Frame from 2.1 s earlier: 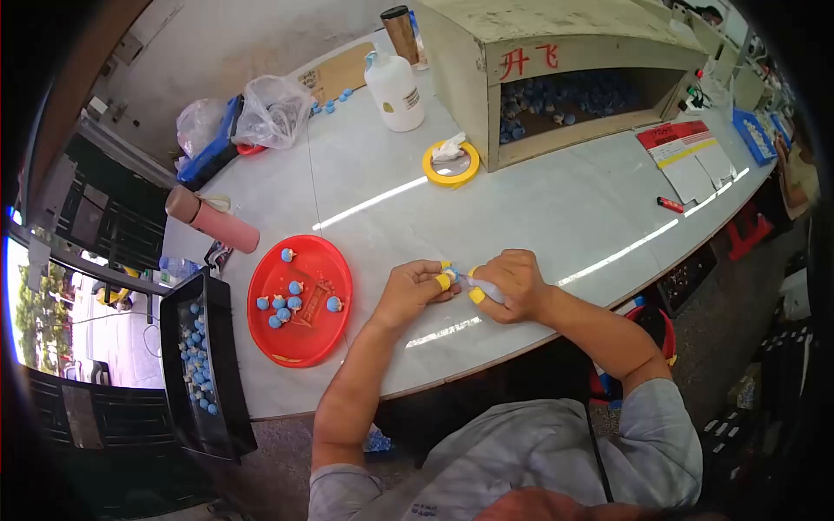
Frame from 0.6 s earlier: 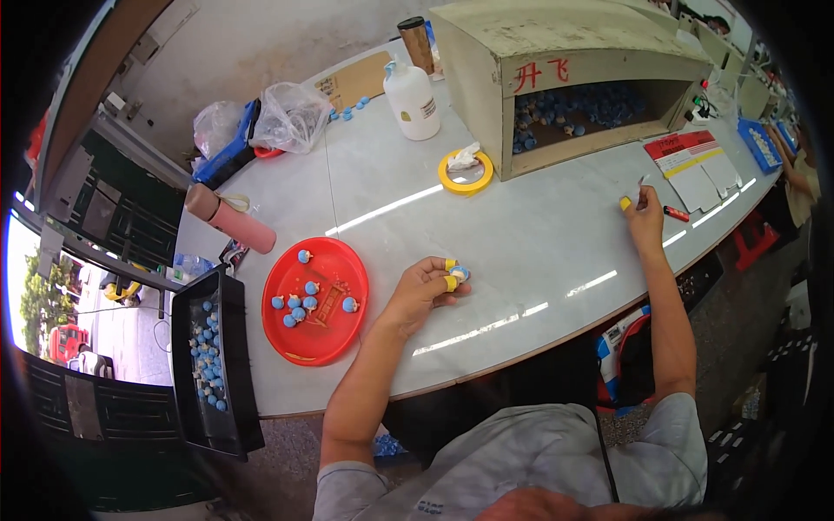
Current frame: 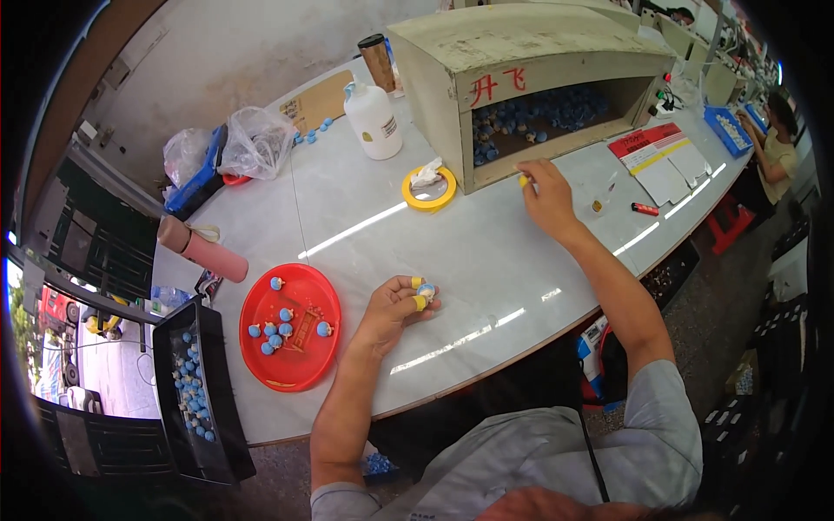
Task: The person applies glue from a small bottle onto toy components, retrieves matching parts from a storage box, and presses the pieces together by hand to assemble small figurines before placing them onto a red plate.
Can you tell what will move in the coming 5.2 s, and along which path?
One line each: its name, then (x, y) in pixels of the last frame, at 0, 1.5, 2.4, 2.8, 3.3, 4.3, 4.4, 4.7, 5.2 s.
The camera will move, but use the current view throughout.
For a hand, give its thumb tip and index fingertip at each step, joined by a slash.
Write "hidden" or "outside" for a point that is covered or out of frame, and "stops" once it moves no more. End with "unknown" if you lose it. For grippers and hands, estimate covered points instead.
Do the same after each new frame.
blue and cream figurine head: (426, 292) (418, 270) (427, 275) stops
blue figurine cap piece: hidden (427, 261) (432, 272) stops
left hand: (425, 298)/(426, 282) (420, 276)/(414, 266) (422, 278)/(426, 267) (423, 279)/(427, 268) (423, 277)/(427, 267) (426, 282)/(428, 272) (427, 282)/(428, 272) (430, 285)/(429, 276) (420, 277)/(427, 277)
right hand: (534, 181)/(528, 170) (434, 264)/(434, 251) (441, 275)/(436, 260) (446, 276)/(436, 263) (446, 276)/(438, 263) (452, 279)/(443, 270) (452, 279)/(443, 270) (447, 283)/(440, 272) (433, 284)/(437, 275)

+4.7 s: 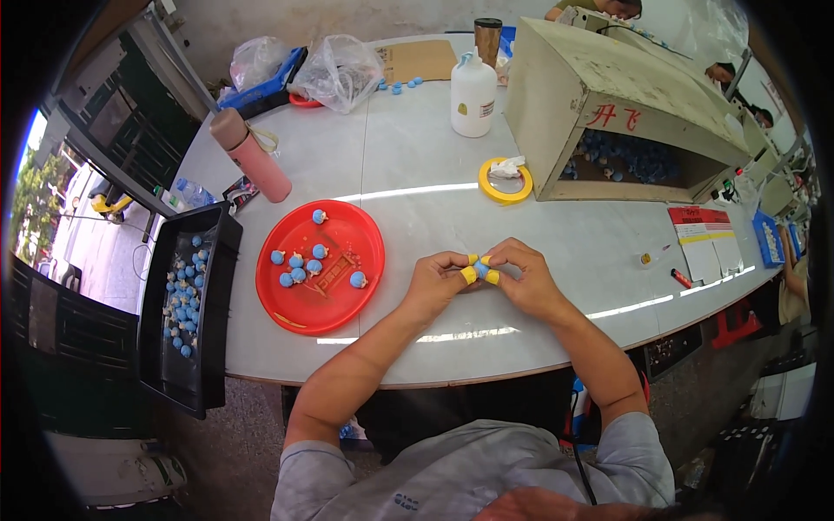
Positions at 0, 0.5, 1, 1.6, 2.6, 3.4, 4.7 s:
blue and cream figurine head: (480, 268) (477, 266) (476, 275) (477, 277) (469, 254) (472, 270) (473, 269)
blue figurine cap piece: (482, 268) (480, 265) (479, 271) (478, 279) (470, 253) (473, 269) (474, 269)
right hand: (494, 275)/(492, 262) (478, 272)/(483, 264) (483, 263)/(488, 272) (484, 262)/(489, 273) (480, 257)/(479, 252) (486, 273)/(483, 267) (485, 270)/(482, 264)

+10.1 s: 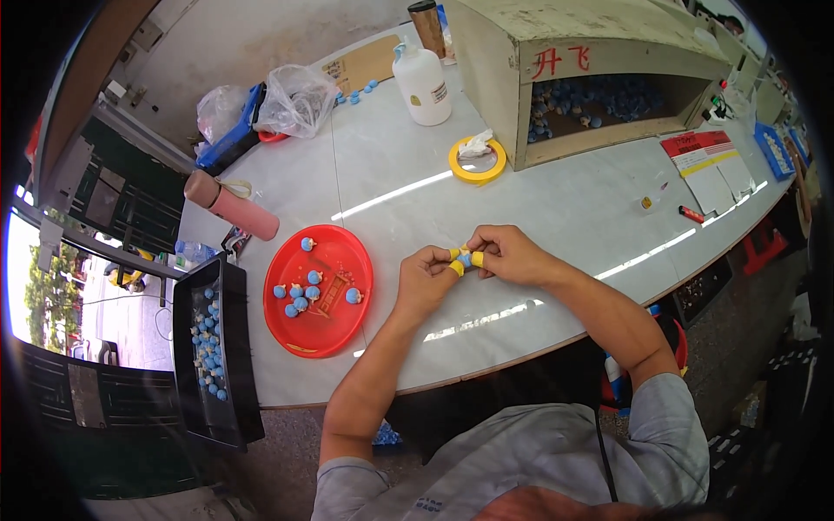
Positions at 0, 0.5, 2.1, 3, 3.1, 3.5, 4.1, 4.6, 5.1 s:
small clear glue bottle: (650, 199) (650, 199) (650, 199) (650, 199) (650, 199) (650, 199) (650, 199) (610, 194) (510, 268)
blue and cream figurine head: (465, 259) (466, 260) (357, 240) (304, 283) stops
blue figurine cap piece: (465, 259) (466, 260) (357, 238) (304, 283) stops
blue and cream figurine head: hidden hidden hidden hidden hidden (521, 189) (456, 257) (472, 257) (472, 272)
left hand: (459, 265)/(457, 256) (461, 267)/(458, 257) (367, 239)/(352, 227) (447, 248)/(438, 228) (449, 248)/(440, 228) (462, 246)/(457, 229) (459, 259)/(459, 245) (465, 256)/(467, 244) (471, 277)/(475, 265)
right hand: (476, 255)/(471, 252) (487, 256)/(472, 254) (485, 224)/(479, 217) (541, 127)/(547, 113) (539, 120)/(545, 114) (527, 183)/(523, 161) (580, 207)/(601, 185) (602, 197)/(612, 189) (505, 268)/(505, 249)

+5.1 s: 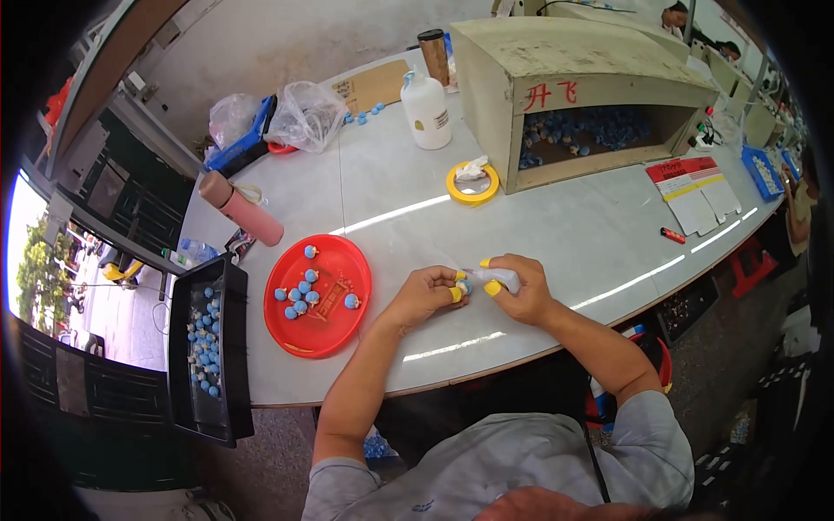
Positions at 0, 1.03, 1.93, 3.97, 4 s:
small clear glue bottle: (495, 279) (490, 295) (488, 297) (629, 216) (629, 216)
right hand: (492, 281)/(491, 264) (483, 301)/(485, 284) (481, 304)/(482, 284) (595, 208)/(596, 195) (578, 201)/(575, 187)

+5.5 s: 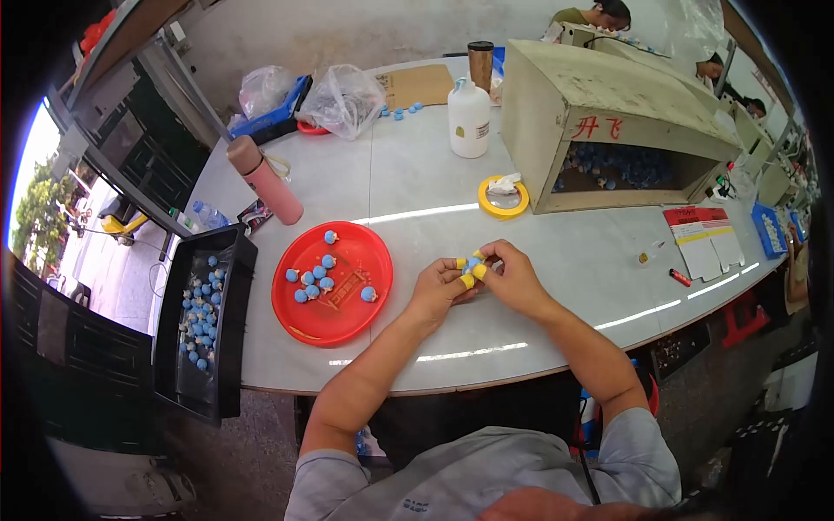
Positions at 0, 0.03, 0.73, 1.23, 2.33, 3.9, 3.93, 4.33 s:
blue and cream figurine head: (467, 270) (468, 271) (476, 272) (476, 273) (476, 273) (490, 274) stops
left hand: (472, 277)/(467, 265) (473, 277)/(467, 265) (474, 277)/(475, 265) (474, 276)/(473, 266) (471, 274)/(473, 267) (478, 265)/(481, 267) stops
right hand: (480, 267)/(483, 255) (478, 270)/(480, 258) (486, 274)/(486, 258) (486, 276)/(485, 261) (488, 273)/(486, 264) (492, 262)/(491, 269) stops

